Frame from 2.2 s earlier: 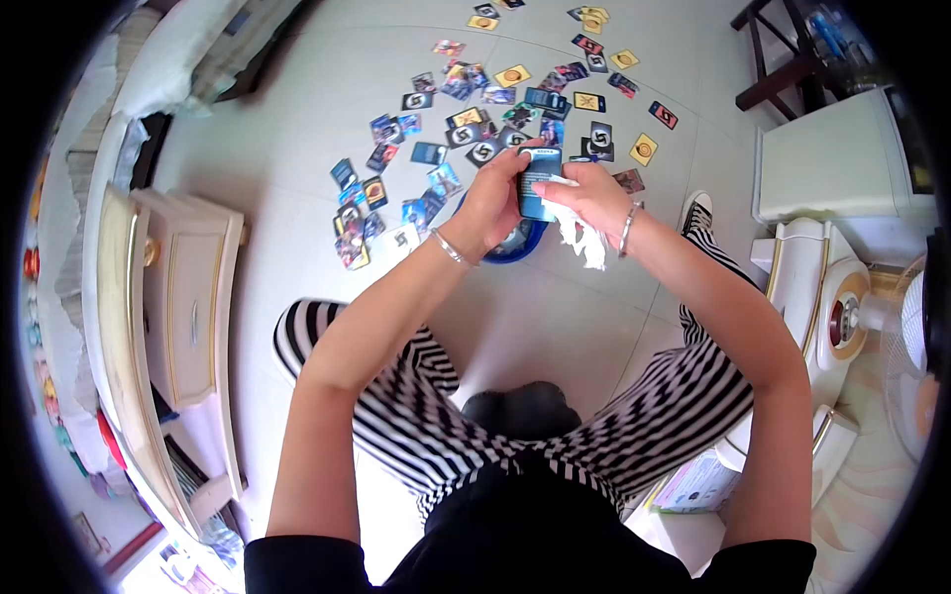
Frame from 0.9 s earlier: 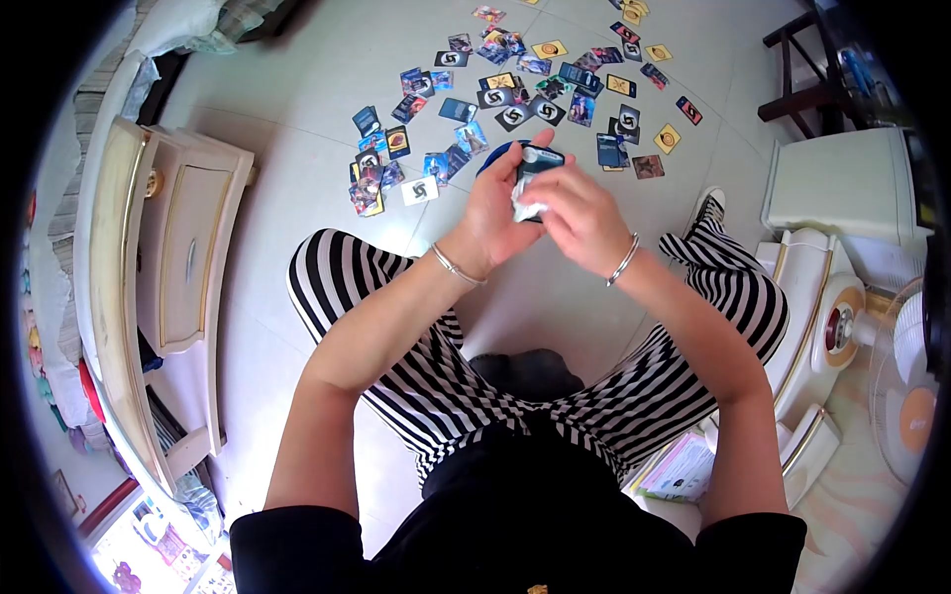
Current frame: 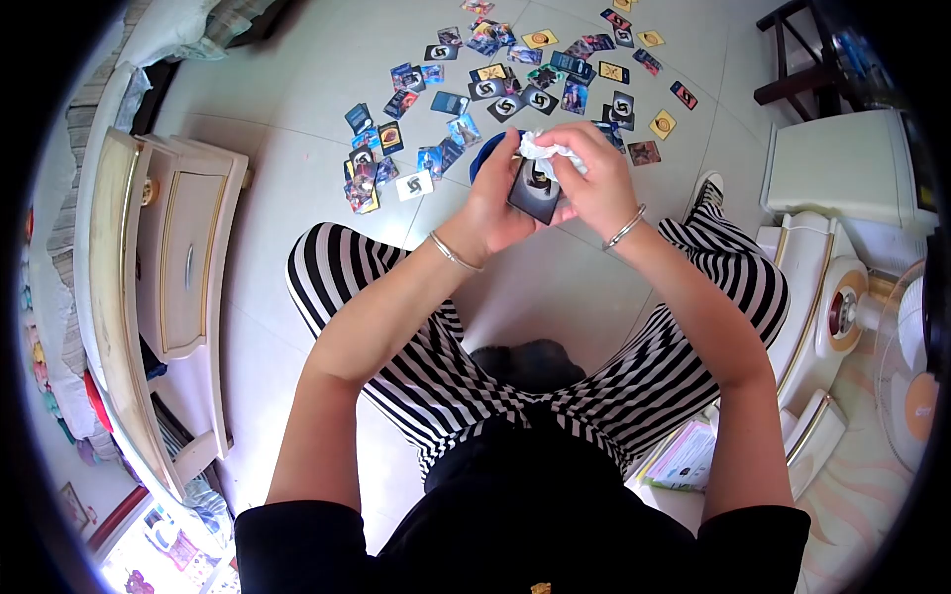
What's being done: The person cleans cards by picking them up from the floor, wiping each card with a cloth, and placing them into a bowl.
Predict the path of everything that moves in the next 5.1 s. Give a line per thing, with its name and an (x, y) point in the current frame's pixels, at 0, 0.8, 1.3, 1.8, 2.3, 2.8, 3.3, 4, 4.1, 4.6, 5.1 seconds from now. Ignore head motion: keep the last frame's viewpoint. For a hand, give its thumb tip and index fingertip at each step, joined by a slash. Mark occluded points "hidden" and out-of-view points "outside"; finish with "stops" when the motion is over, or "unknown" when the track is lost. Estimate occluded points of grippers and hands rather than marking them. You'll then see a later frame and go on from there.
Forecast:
white cloth: (545, 151) (540, 168) (512, 203) (555, 159) (569, 237) (562, 197) (553, 209) (604, 167) (608, 165) (613, 167) (626, 174)
black swirl card with teal face: (536, 184) (519, 177) (505, 168) (526, 185) (522, 160) (523, 160) (518, 181) (512, 176) (512, 176) (512, 176) hidden
left hand: (520, 133)/(561, 150) (498, 135)/(539, 134) (471, 131)/(508, 125) (515, 122)/(557, 152) (495, 132)/(528, 126) (505, 158)/(502, 152) (498, 187)/(496, 184) (592, 136)/(591, 132) (595, 137)/(594, 132) (598, 134)/(598, 135) (606, 94)/(620, 106)
right hand: (558, 158)/(545, 143) (557, 185)/(544, 179) (542, 204)/(525, 197) (577, 156)/(565, 151) (540, 179)/(541, 196) (545, 157)/(545, 167) (546, 172)/(550, 176) (605, 134)/(602, 138) (610, 134)/(607, 137) (608, 140)/(609, 146) (600, 132)/(606, 132)

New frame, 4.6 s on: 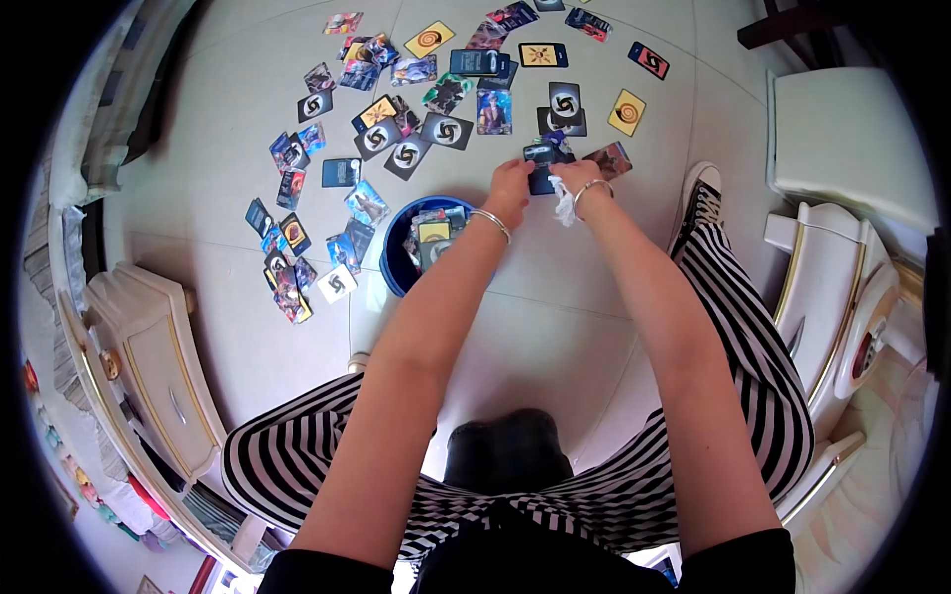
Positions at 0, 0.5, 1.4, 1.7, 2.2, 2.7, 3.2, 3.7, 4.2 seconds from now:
white cloth: (563, 202) (546, 341) (358, 455) (377, 448) (415, 461) (403, 475) (377, 459) (352, 471) (375, 447)
black swirl card with dark teal text face: (542, 168) (493, 260) (404, 447) (405, 436) (369, 407) (404, 428) (400, 464) (398, 444) (384, 422)
left hand: (531, 166)/(533, 163) (470, 231)/(518, 212) (343, 414)/(399, 424) (338, 416)/(410, 399) (314, 398)/(363, 383) (414, 456)/(419, 427) (315, 436)/(413, 450) (329, 416)/(403, 424) (314, 408)/(374, 399)
right hand: (549, 166)/(553, 172) (480, 301)/(502, 272) (395, 459)/(374, 475) (411, 446)/(392, 460) (419, 461)/(402, 455) (399, 473)/(381, 461) (387, 453)/(358, 453) (382, 468)/(359, 480) (409, 445)/(379, 451)

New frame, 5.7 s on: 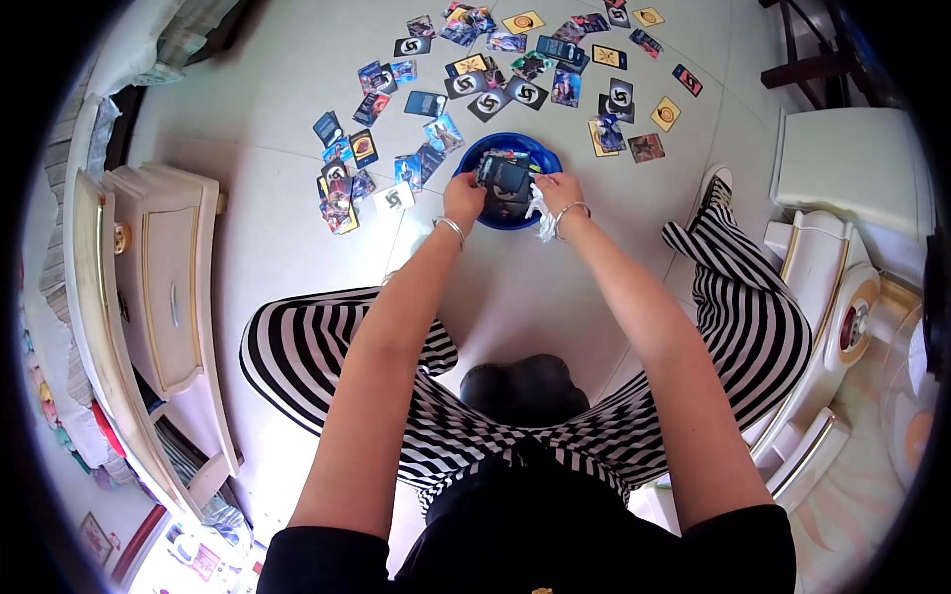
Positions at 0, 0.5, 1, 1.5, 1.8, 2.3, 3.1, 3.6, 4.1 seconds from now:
white cloth: (542, 214) (590, 191) (617, 167) (617, 171) (651, 165) (621, 254) (506, 201) (530, 227) (523, 208)
blue character card with black crest back: (609, 134) (609, 134) (609, 132) (605, 136) (616, 121) (522, 224) (523, 231) (526, 228) (529, 225)
left hand: (484, 189)/(477, 180) (565, 149)/(568, 154) (604, 135)/(603, 131) (602, 132)/(600, 134) (607, 110)/(612, 110) (489, 172)/(541, 157) (489, 172)/(555, 167) (492, 177)/(553, 166) (492, 167)/(554, 164)
right hand: (536, 176)/(537, 182) (592, 152)/(588, 159) (618, 134)/(619, 139) (611, 142)/(615, 146) (628, 128)/(631, 135) (624, 203)/(606, 185) (535, 205)/(513, 202) (559, 240)/(538, 239) (547, 210)/(532, 206)

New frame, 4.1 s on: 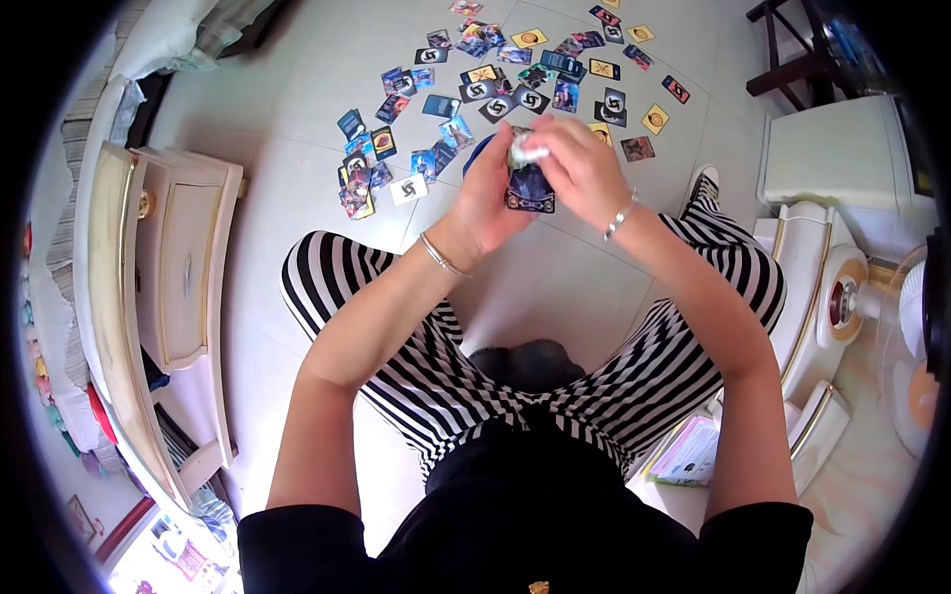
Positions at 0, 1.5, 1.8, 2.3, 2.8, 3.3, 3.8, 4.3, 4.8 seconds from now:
white cloth: (526, 151) (504, 180) (528, 153) (501, 163) (558, 228) (548, 217) (550, 222) (593, 184) (611, 169)
blue character card with black crest back: (530, 172) (520, 158) (518, 157) (513, 163) (495, 154) (508, 175) (513, 179) (506, 172) (506, 172)
left hand: (503, 126)/(550, 126) (500, 114)/(545, 116) (485, 115)/(530, 103) (487, 119)/(533, 117) (461, 115)/(507, 109) (503, 175)/(501, 168) (502, 185)/(497, 178) (582, 142)/(577, 132) (596, 139)/(593, 137)
right hand: (544, 155)/(533, 148) (527, 186)/(512, 181) (555, 161)/(538, 153) (524, 163)/(509, 158) (524, 167)/(525, 190) (521, 186)/(524, 194) (535, 185)/(543, 194) (589, 150)/(588, 157) (607, 143)/(610, 151)

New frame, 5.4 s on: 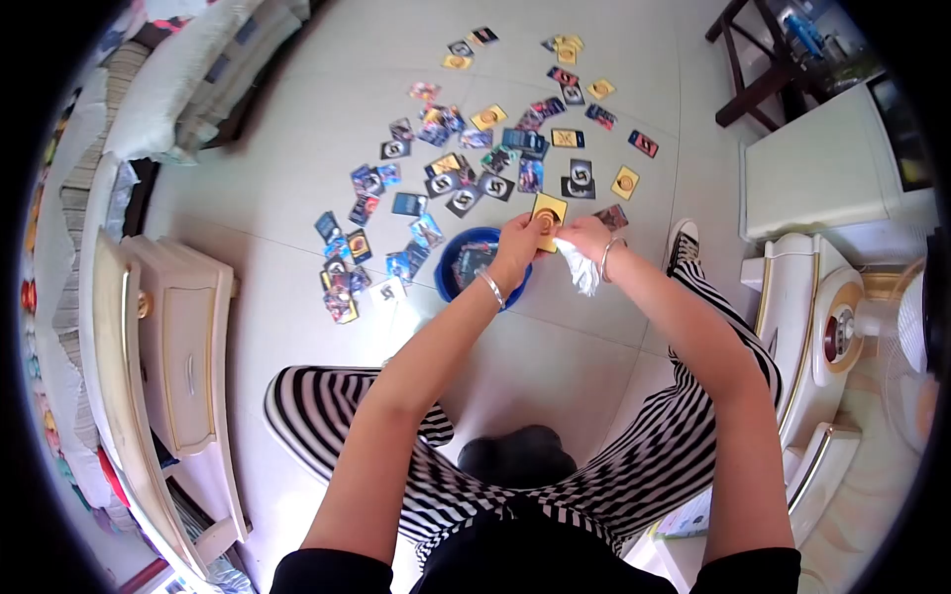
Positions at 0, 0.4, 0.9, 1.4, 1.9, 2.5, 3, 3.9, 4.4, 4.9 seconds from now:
white cloth: (580, 266) (532, 336) (448, 320) (459, 289) (468, 288) (470, 285) (463, 298) (467, 308) (460, 299) (483, 272)
yellow card with navy-bordered face: (547, 221) (475, 303) (464, 278) (474, 303) (464, 293) (471, 302) (472, 285) (465, 285) stops
left hand: (545, 218)/(552, 222) (467, 302)/(487, 286) (440, 278)/(481, 279) (446, 291)/(493, 286) (435, 281)/(479, 280) (467, 287)/(499, 287) (447, 281)/(491, 278) (435, 277)/(477, 270) (439, 282)/(471, 271) (450, 289)/(468, 280)
right hand: (549, 231)/(558, 244) (511, 289)/(509, 289) (472, 323)/(453, 316) (480, 289)/(467, 287) (487, 293)/(477, 292) (474, 296)/(466, 285) (485, 298)/(470, 294) (489, 318)/(475, 310) (485, 294)/(471, 292) (505, 272)/(486, 262)

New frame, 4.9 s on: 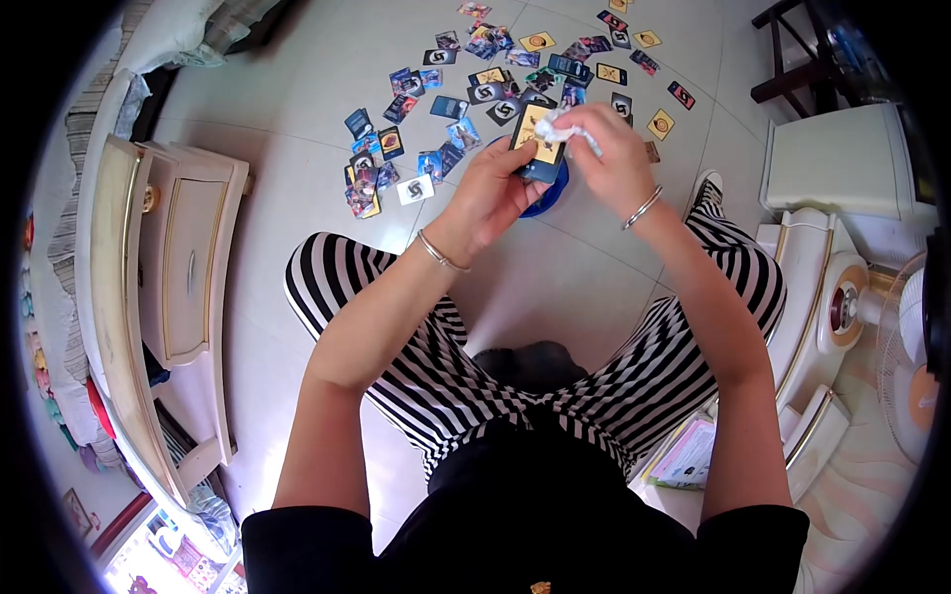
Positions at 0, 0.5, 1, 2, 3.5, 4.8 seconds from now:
white cloth: (562, 132) (593, 171) (570, 196) (582, 181) (670, 182) (506, 259)
yellow card with navy-bordered face: (538, 143) (512, 125) (531, 158) (526, 164) (526, 164) hidden
black card with silver swirl: (621, 104) (621, 104) (621, 104) (621, 104) (644, 139) (514, 227)
left hand: (528, 142)/(544, 139) (504, 130)/(513, 130) (524, 160)/(527, 153) (565, 145)/(567, 153) (643, 126)/(657, 130) (486, 192)/(529, 178)
right hand: (581, 136)/(568, 123) (593, 126)/(575, 128) (542, 157)/(542, 164) (580, 148)/(578, 156) (649, 137)/(645, 150) (532, 261)/(515, 258)

